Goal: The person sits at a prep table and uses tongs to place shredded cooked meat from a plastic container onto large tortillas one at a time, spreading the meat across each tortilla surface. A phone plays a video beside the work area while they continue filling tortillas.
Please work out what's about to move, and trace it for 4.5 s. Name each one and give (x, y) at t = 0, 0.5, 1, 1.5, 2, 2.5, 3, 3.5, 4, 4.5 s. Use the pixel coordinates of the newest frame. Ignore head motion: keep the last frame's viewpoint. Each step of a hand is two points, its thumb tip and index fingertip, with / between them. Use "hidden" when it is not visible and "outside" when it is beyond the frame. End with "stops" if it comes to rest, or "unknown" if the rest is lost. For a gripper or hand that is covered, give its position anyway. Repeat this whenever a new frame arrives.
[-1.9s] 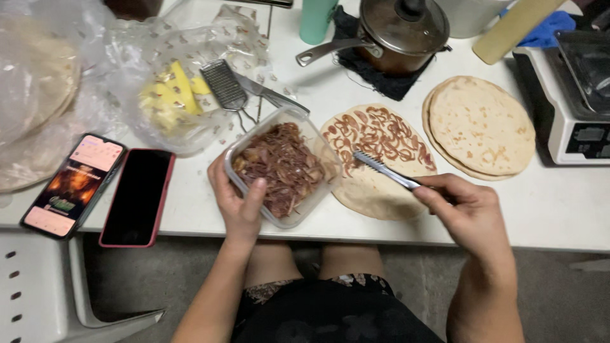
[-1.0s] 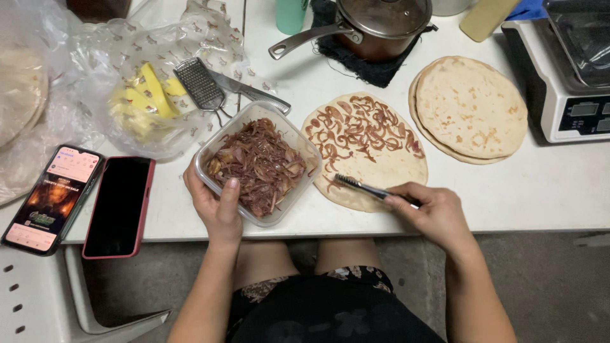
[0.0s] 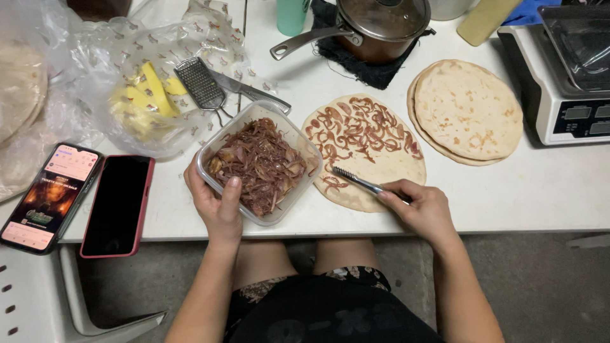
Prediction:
small metal tongs: (368, 186) (377, 195) (368, 200) (366, 201) (332, 174) (382, 172) (384, 205) (384, 210) (389, 212) (385, 204)
left hand: (237, 178)/(207, 149) (235, 179)/(205, 150) (237, 178)/(206, 149) (240, 178)/(208, 149) (253, 179)/(220, 146) (250, 180)/(219, 148) (240, 182)/(209, 151) stops
right hand: (384, 197)/(387, 191) (391, 207)/(393, 199) (383, 213)/(386, 204) (380, 215)/(384, 204) (350, 187)/(359, 176) (407, 189)/(407, 181) (400, 217)/(401, 212) (397, 224)/(402, 213) (401, 226)/(407, 216) (399, 216)/(404, 208)

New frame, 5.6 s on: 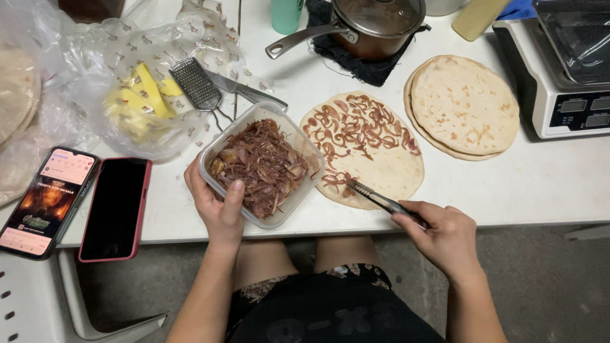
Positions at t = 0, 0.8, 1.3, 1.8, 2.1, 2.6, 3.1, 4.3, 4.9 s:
small metal tongs: (384, 202) (384, 176) (380, 176) (374, 183) (371, 180) (384, 207) (394, 193) (337, 176) (360, 169)
left hand: (240, 181)/(208, 152) (240, 182)/(207, 152) (241, 183)/(208, 153) (240, 182)/(209, 153) (239, 181)/(208, 152) (239, 182)/(207, 153) (238, 181)/(207, 151) (254, 186)/(222, 149) (254, 185)/(221, 149)
right hand: (396, 216)/(406, 203) (403, 189)/(400, 189) (390, 188)/(396, 185) (385, 193)/(392, 190) (383, 191)/(389, 188) (395, 220)/(404, 206) (413, 208)/(414, 201) (353, 190)/(359, 180) (385, 183)/(385, 173)

